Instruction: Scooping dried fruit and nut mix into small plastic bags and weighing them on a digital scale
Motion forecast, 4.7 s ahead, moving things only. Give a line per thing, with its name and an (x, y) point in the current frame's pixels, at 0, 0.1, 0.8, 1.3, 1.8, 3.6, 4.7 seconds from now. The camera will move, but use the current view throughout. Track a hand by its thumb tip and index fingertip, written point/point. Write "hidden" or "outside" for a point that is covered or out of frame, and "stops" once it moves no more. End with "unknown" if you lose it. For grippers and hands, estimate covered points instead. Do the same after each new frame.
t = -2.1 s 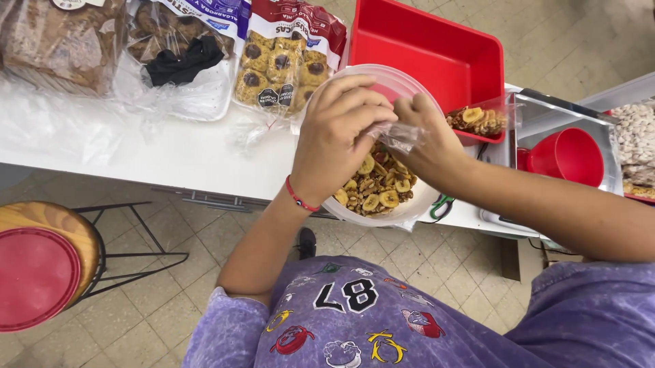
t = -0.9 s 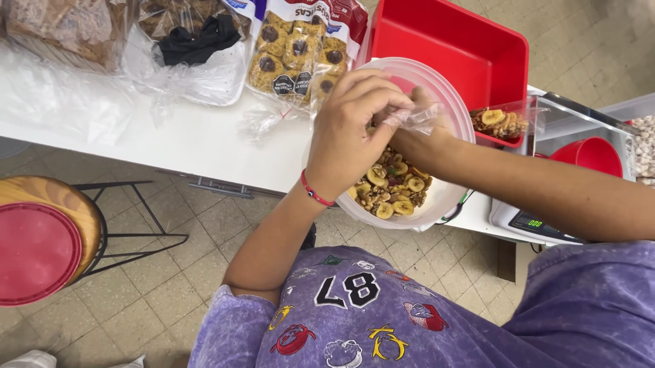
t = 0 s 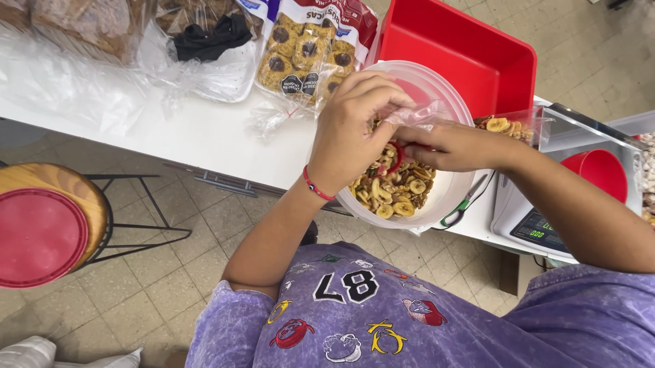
red plastic scoop: (397, 154) (405, 152) (519, 138) (514, 117) (481, 125) hidden (388, 166)
small clear plastic bag: (418, 114) (419, 112) (435, 115) (424, 142) (412, 127) (398, 82) (393, 77)
left hand: (399, 111)/(409, 107) (408, 111)/(415, 105) (429, 120)/(421, 122) (431, 144)/(425, 149) (431, 145)/(417, 140) (403, 121)/(398, 52) (394, 120)/(389, 59)
right hand: (407, 153)/(387, 144) (421, 158)/(391, 128) (536, 157)/(534, 132) (528, 133)/(531, 113) (499, 137)/(497, 119) unknown

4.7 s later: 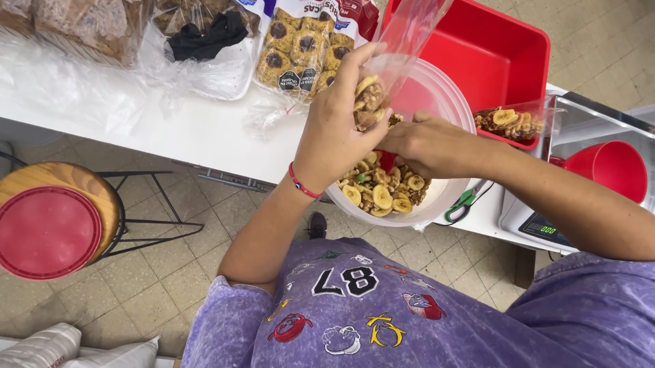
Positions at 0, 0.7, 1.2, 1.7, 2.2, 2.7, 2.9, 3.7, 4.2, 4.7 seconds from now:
red plastic scoop: (388, 158) (451, 136) (603, 55) (489, 59) (535, 52) (514, 56) (501, 63) (482, 57) (539, 57) hidden
small clear plastic bag: (387, 66) (411, 70) (399, 67) (375, 83) (396, 83) (397, 95) (403, 106) (412, 91) (413, 92) (376, 72)
left hand: (389, 112)/(381, 48) (395, 118)/(388, 81) (362, 104)/(370, 68) (378, 113)/(384, 82) (384, 119)/(383, 83) (401, 133)/(397, 98) (430, 157)/(411, 104) (438, 146)/(431, 75) (444, 159)/(427, 84) (410, 140)/(403, 81)
right hand: (402, 155)/(381, 154) (467, 150)/(456, 125) (619, 82)/(631, 42) (525, 58)/(529, 29) (565, 70)/(563, 33) (555, 67)/(545, 31) (532, 74)/(524, 39) (539, 30)/(506, 11) (560, 37)/(503, 20) unknown

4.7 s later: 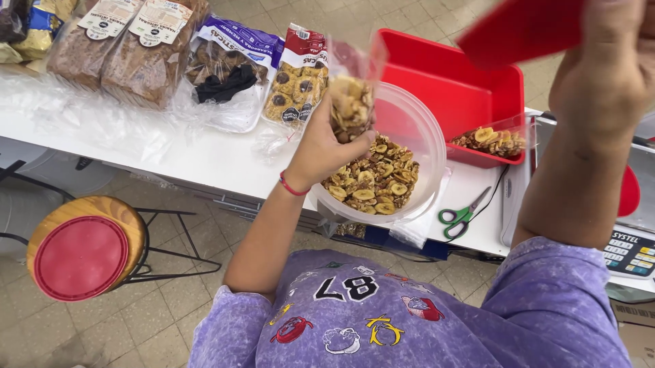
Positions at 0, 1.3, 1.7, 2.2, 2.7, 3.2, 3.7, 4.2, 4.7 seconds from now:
red plastic scoop: hidden (571, 137) outside outside outside outside (623, 220) (351, 131) (381, 118)
small clear plastic bag: (352, 94) (470, 151) (597, 211) (613, 169) (597, 188) stops
left hand: (374, 136)/(363, 91) (462, 188)/(469, 136) (605, 242)/(619, 195) (608, 195)/(632, 168) (591, 212)/(631, 166) (617, 228)/(631, 185) (417, 222)/(393, 203) (344, 179)/(331, 115) (332, 189)/(307, 149)

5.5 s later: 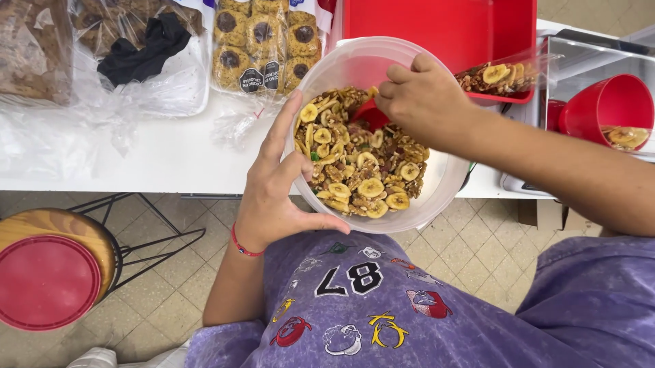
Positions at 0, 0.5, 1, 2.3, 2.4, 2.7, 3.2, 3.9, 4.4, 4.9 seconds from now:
red plastic scoop: (370, 114) (399, 127) (394, 147) (423, 137) (429, 137) (479, 149) (625, 225) outside outside outside
small clear plastic bag: (625, 137) (625, 137) (625, 137) (625, 137) (625, 137) (625, 137) (625, 137) (641, 142) stops
clear plastic bucket of fruit and nut mix: (381, 135) (377, 138) (380, 138) (375, 136) (373, 136) (373, 135) (366, 136) stops
left hand: (354, 230)/(306, 180) (353, 231)/(305, 183) (351, 232)/(304, 183) (353, 232)/(308, 183) (352, 233)/(308, 183) (358, 234)/(317, 179) (528, 320)/(540, 313) outside outside outside
right hand: (402, 113)/(391, 104) (431, 117)/(433, 110) (404, 126)/(420, 142) (452, 145)/(448, 128) (454, 145)/(450, 129) (494, 160)/(497, 139) (636, 242)/(643, 227) outside outside outside

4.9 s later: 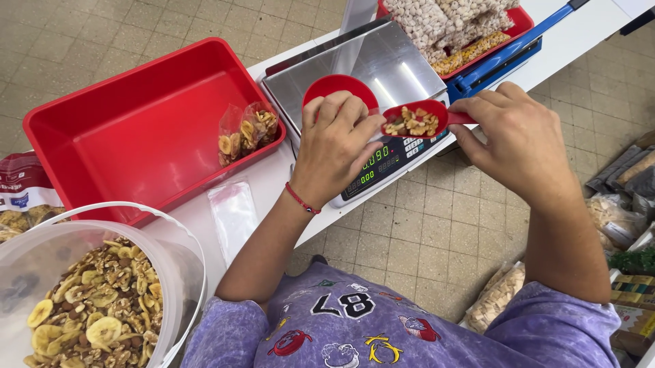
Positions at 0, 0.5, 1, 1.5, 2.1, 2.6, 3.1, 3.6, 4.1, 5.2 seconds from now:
red plastic scoop: (430, 119) (440, 126) (495, 160) (454, 144) (222, 208) outside (131, 346) (76, 297) (131, 351) outside
small clear plastic bag: (372, 125) (363, 131) (356, 134) stops
clear plastic bucket of fruit and nut mix: (77, 305) (77, 305) (77, 305) (77, 305) (77, 305) (99, 302) (100, 300) (102, 301) (104, 299) (135, 278)
left hand: (380, 143)/(379, 120) (370, 153)/(363, 133) (323, 236)/(315, 226) (347, 251)/(340, 239) outside outside outside outside outside outside
right hand: (455, 123)/(459, 111) (460, 136)/(461, 121) (509, 170)/(515, 156) (470, 151)/(470, 138) (239, 205)/(232, 189) outside (153, 306)/(149, 323) (113, 265)/(81, 275) (147, 316)/(134, 323) (26, 362)/outside

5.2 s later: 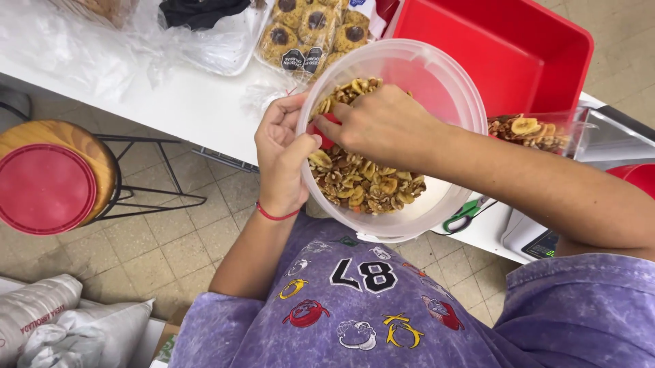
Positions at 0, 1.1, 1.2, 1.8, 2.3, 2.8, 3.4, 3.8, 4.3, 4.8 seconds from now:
red plastic scoop: (325, 130) hidden hidden (416, 130) (425, 155) (434, 181) hidden hidden hidden hidden
clear plastic bucket of fruit and nut mix: (391, 139) (430, 191) (432, 193) (427, 174) (435, 177) (425, 168) (430, 172) (433, 175) (444, 183) (447, 193)
left hand: (321, 140)/(311, 98) (448, 163)/(488, 51) (451, 166)/(494, 50) (437, 139)/(462, 29) (446, 144)/(460, 24) (430, 130)/(437, 20) (434, 133)/(438, 17) (435, 135)/(430, 17) (448, 142)/(445, 22) (452, 158)/(461, 34)
right hand: (346, 128)/(328, 125) (423, 143)/(413, 137) (426, 148)/(422, 146) (432, 155)/(432, 124) (414, 135)/(397, 124) (463, 186)/(444, 155) (408, 132)/(408, 125) (397, 127)/(399, 116) (416, 136)/(414, 123) (425, 151)/(427, 144)

